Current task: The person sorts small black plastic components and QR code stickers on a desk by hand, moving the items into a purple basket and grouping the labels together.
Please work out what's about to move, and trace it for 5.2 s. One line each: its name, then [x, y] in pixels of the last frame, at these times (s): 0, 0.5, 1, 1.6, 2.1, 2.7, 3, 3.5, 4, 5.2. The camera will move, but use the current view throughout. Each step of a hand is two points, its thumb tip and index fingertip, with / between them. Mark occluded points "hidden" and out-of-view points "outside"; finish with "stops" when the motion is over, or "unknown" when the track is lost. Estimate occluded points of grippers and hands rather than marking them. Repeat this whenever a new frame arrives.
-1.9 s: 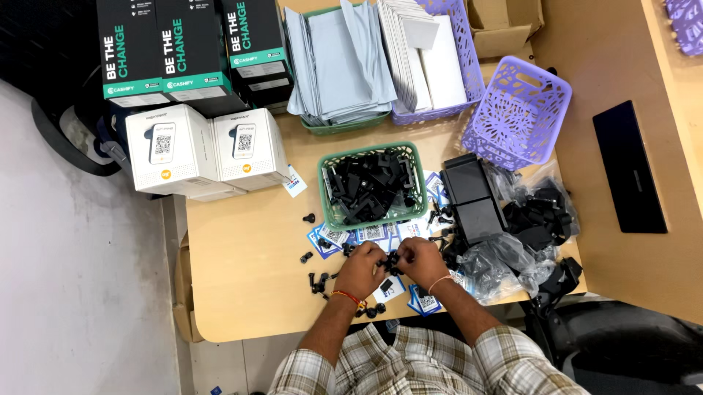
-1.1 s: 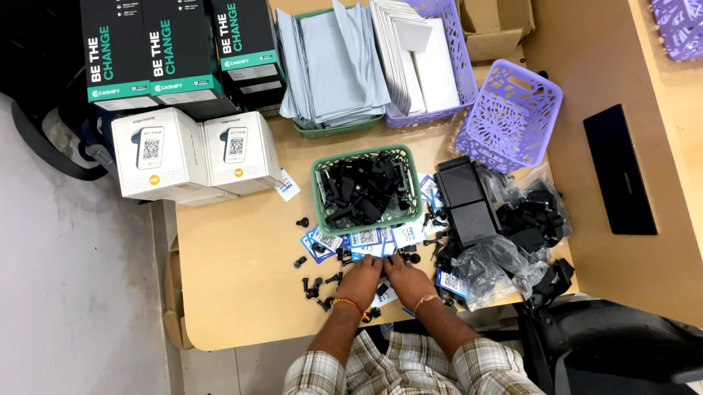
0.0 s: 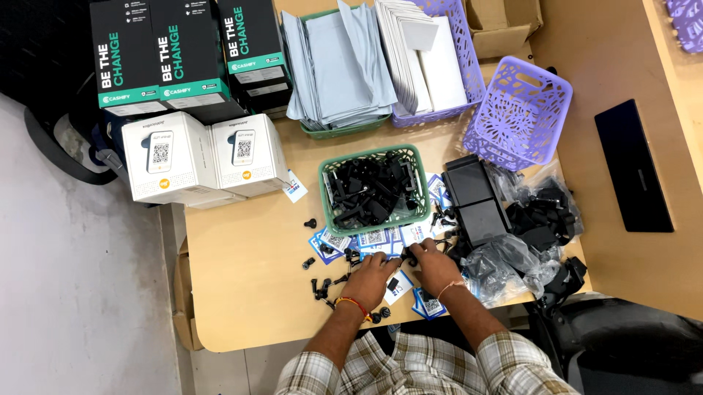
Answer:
left hand: [381, 280]/[396, 261] [398, 257]/[395, 245] [386, 263]/[377, 246] [389, 281]/[387, 266] [367, 264]/[357, 244] [361, 289]/[360, 275] [377, 238]/[373, 218] [354, 282]/[340, 245] [347, 296]/[347, 275] [361, 268]/[354, 246]
right hand: [414, 271]/[411, 249] [403, 260]/[406, 246] [404, 270]/[402, 250] [404, 257]/[412, 245] [399, 236]/[403, 227] [381, 279]/[378, 271] [382, 234]/[385, 219] [372, 281]/[363, 258] [384, 285]/[373, 277] [389, 260]/[391, 250]

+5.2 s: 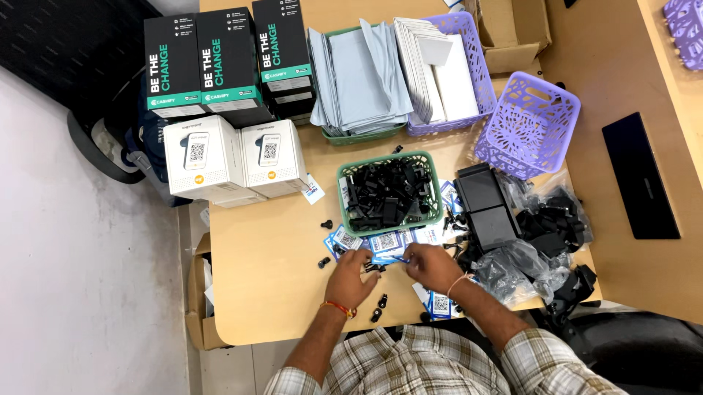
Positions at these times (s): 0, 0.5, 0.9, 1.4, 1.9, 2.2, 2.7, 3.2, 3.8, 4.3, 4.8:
handful of small black plastic components: hidden hidden hidden [378, 275] [386, 274] [389, 280] [395, 274] [394, 208] hidden hidden hidden
left hand: [377, 275]/[372, 254] [377, 307]/[385, 301] [396, 228]/[390, 202] [359, 313]/[337, 279] [374, 296]/[360, 262] [388, 294]/[377, 269] [398, 281]/[393, 269] [377, 235]/[359, 205] [387, 300]/[387, 273] [397, 277]/[397, 267] [369, 217]/[354, 197]
right hand: [405, 268]/[407, 259] [425, 320]/[415, 315] [411, 219]/[414, 202] [431, 285]/[436, 256] [408, 294]/[407, 260] [398, 294]/[398, 275] [402, 280]/[395, 266] [423, 218]/[426, 201] [406, 302]/[403, 267] [399, 289]/[400, 273] [423, 209]/[430, 187]

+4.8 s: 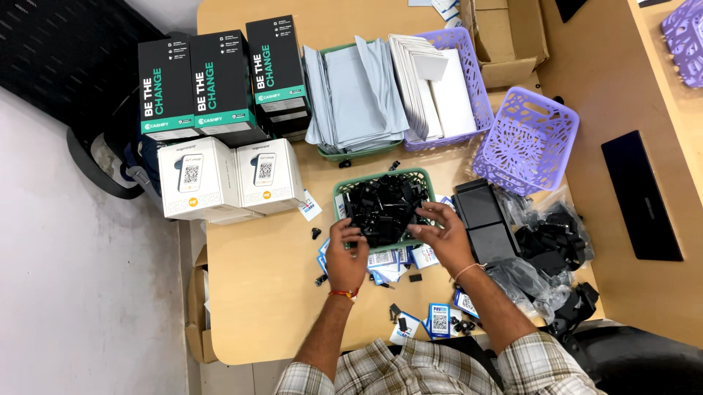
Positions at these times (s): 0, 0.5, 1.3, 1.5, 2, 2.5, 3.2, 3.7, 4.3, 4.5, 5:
left hand: [363, 240]/[348, 220] [321, 285]/[320, 256] [386, 311]/[380, 283] [393, 314]/[383, 286] [400, 319]/[388, 295] [397, 271]/[388, 241] [327, 267]/[327, 239] [332, 260]/[330, 229] [345, 271]/[335, 264] [374, 270]/[362, 262] [368, 282]/[365, 264]
right hand: [418, 232]/[425, 209] [453, 279]/[452, 243] [408, 310]/[399, 284] [402, 308]/[399, 285] [407, 307]/[403, 294] [399, 262]/[396, 241] [437, 274]/[437, 243] [426, 283]/[421, 248] [443, 273]/[440, 262] [425, 255]/[429, 248] [413, 286]/[411, 269]

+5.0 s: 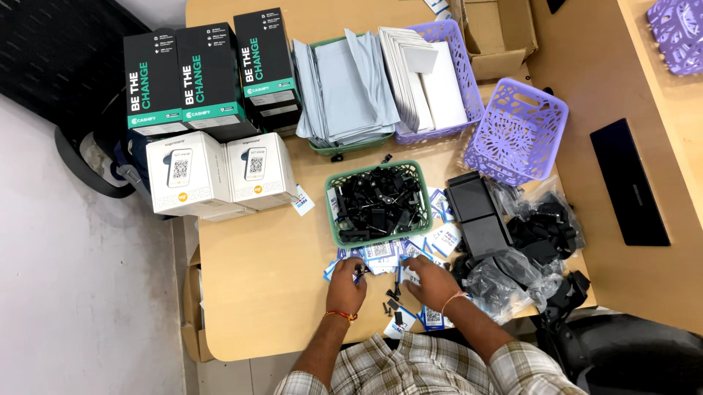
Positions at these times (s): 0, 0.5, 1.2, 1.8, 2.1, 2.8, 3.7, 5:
black strap with blue tag: hidden hidden hidden hidden hidden hidden [459, 281] [455, 264]
left hand: [363, 278]/[360, 261] [371, 294]/[380, 279] [379, 290]/[385, 281] [388, 255]/[386, 238] [384, 269]/[386, 254] [385, 313]/[388, 309] [372, 239]/[356, 222] [371, 281]/[363, 243]
right hand: [407, 282]/[405, 265] [403, 303]/[394, 296] [402, 232]/[406, 209] [438, 301]/[428, 288] [438, 294]/[429, 287] [422, 249]/[421, 241] [416, 332]/[402, 311] [464, 277]/[449, 244]

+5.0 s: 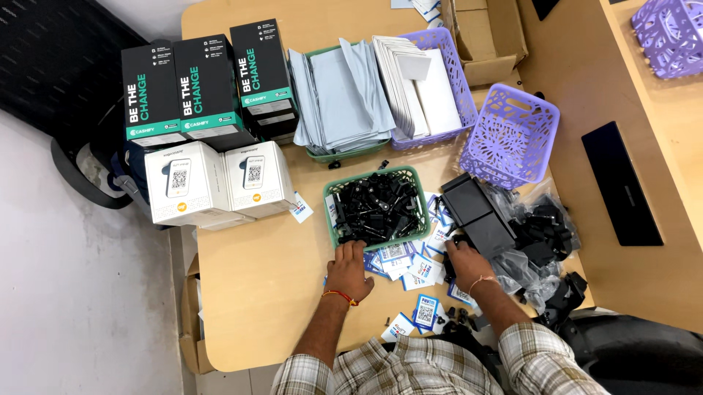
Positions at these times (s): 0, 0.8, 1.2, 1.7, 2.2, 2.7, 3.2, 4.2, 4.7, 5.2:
small clear bag of black parts: [504, 276] [444, 267] [442, 255] [414, 256] [422, 228] [468, 207] [468, 189] stops
black strap with blue tag: [453, 261] [428, 252] [434, 267] [449, 265] [449, 265] [449, 265] [449, 252] [449, 248] [464, 263] [470, 279]
left hand: [370, 280]/[361, 242] [374, 280]/[365, 243] [374, 279]/[366, 242] [384, 278]/[368, 244] [399, 288]/[377, 243] [398, 280]/[381, 245] [426, 276]/[430, 260] [407, 247]/[390, 226] [432, 275]/[432, 241] [433, 273]/[434, 234]
right hand: [462, 274]/[447, 242] [442, 284]/[436, 245] [443, 250]/[444, 231] [420, 267]/[435, 239] [435, 230]/[439, 222] [483, 205]/[497, 184] [450, 279]/[441, 254] [452, 245]/[452, 235] [464, 231]/[452, 212] [469, 244]/[462, 241]

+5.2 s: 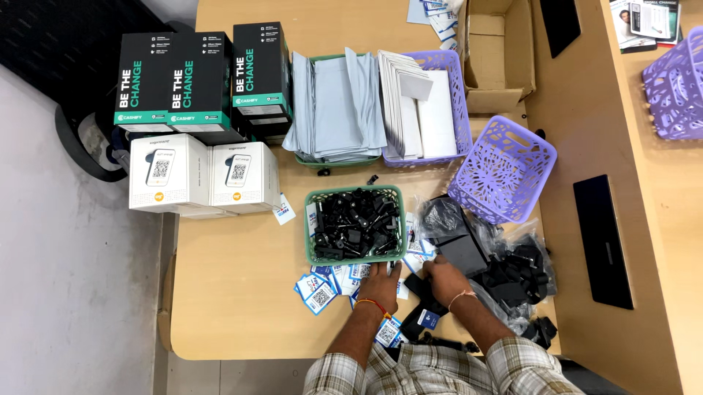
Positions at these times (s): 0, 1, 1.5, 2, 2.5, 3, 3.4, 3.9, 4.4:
empty purple plastic basket: [502, 170] [502, 170] [502, 170] [505, 173] [499, 188] [318, 288] [284, 290] [295, 292] [295, 292]
green basket of black components: [355, 225] [355, 225] [338, 203] stops
flat black case: [459, 244] [459, 244] [459, 244] [459, 244] [459, 244] [459, 244] [459, 244] [450, 245] [434, 242]
small clear bag of black parts: [442, 217] [442, 217] [442, 217] [442, 217] [442, 217] [442, 217] [442, 217] [432, 225] [422, 223]
black strap with blue tag: [424, 309] [424, 309] [424, 309] [424, 309] [424, 309] [421, 317] [418, 325] [431, 325] [431, 325]
bunch of QR code stickers: [346, 280] [346, 280] [346, 280] [368, 285] [393, 299] [388, 377] stops
left hand: [389, 301]/[398, 262] [372, 276]/[361, 256] [349, 250]/[340, 233] [336, 287]/[313, 261] [374, 292]/[356, 260] [325, 322]/[320, 306] [316, 310]/[313, 308] [379, 329]/[373, 332] [379, 329]/[371, 324]
right hand: [432, 277]/[425, 273] [407, 253]/[408, 250] [383, 251]/[384, 228] [481, 230]/[498, 202] [477, 234]/[481, 227] [391, 312]/[372, 307] [414, 300]/[412, 275] [451, 280]/[471, 252] [443, 266]/[456, 258]

